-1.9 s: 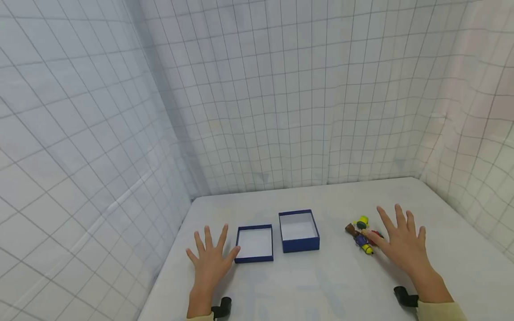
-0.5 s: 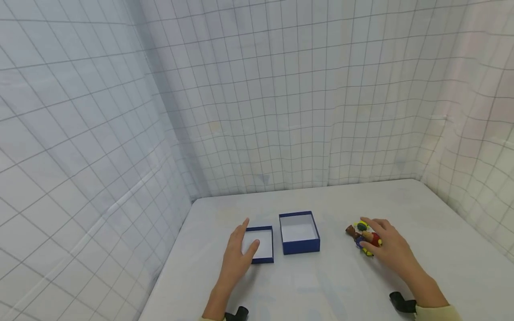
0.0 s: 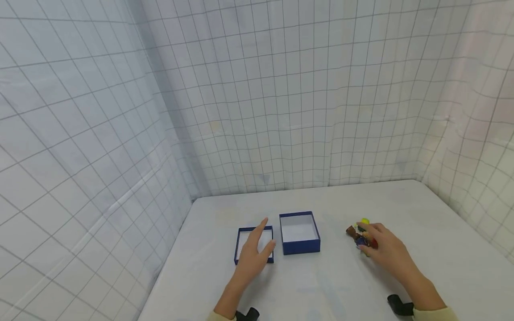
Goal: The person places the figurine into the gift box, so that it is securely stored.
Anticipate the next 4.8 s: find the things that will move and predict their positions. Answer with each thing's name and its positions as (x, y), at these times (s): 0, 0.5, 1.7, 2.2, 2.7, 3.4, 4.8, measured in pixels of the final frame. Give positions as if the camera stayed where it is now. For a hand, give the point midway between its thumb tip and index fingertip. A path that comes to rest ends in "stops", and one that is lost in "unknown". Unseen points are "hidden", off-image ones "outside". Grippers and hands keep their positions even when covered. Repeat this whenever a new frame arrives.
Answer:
left hand: (263, 229) (278, 229) (277, 235) stops
right hand: (350, 235) (348, 240) (348, 251) (348, 248) (348, 245) (345, 241) (346, 242)

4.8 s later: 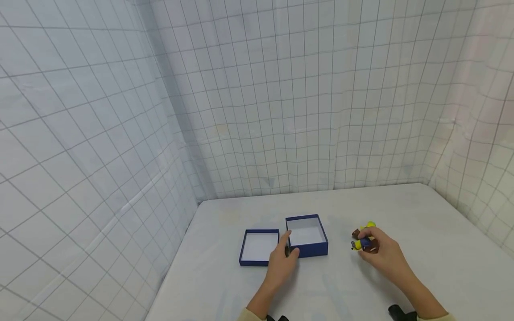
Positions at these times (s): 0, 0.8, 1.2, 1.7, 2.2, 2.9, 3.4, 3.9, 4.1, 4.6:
blue and yellow figurine: (363, 244) (360, 246) (361, 245) (358, 244) (354, 244) (351, 243) (345, 238) (338, 234) (334, 234) (325, 231)
right hand: (352, 244) (344, 248) (345, 249) (343, 247) (341, 240) (338, 241) (332, 235) (328, 228) (326, 227) (315, 222)

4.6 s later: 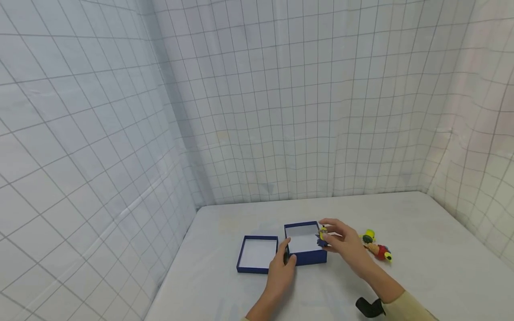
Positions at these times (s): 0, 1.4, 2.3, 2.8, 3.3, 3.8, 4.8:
blue and yellow figurine: (323, 237) (300, 238) (295, 245) (295, 247) stops
right hand: (313, 228) (290, 232) (284, 243) (286, 245) (286, 245) (288, 246) (297, 234)

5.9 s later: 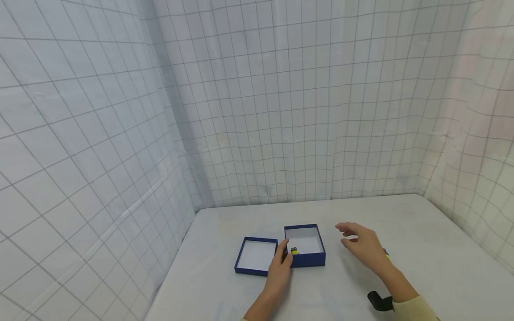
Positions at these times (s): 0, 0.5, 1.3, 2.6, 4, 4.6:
brown figurine: (356, 246) (356, 246) (357, 244) (352, 250) (349, 251) (346, 241)
right hand: (331, 233) (342, 235) (344, 242) (339, 251) (337, 252) (335, 242)

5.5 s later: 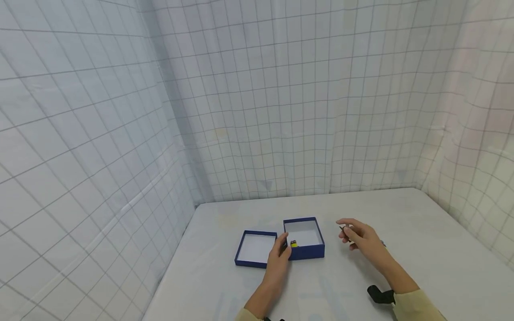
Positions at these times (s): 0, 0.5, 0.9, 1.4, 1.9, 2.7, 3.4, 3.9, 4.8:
brown figurine: (346, 234) (347, 236) (343, 237) (334, 233) (326, 233) (314, 231) (309, 233) (308, 235) (306, 239)
right hand: (332, 226) (333, 227) (331, 227) (323, 226) (314, 225) (304, 226) (298, 228) (295, 230) (292, 235)

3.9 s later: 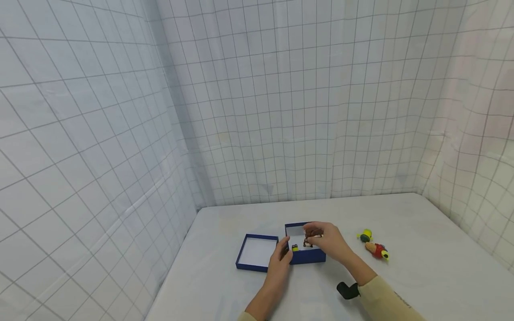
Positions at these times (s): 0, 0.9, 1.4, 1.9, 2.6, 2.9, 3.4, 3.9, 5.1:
brown figurine: (310, 238) (307, 242) (307, 243) (305, 245) stops
right hand: (297, 234) (293, 239) (292, 240) (293, 243) (292, 242) (294, 242) (295, 238) (304, 229) (332, 226)

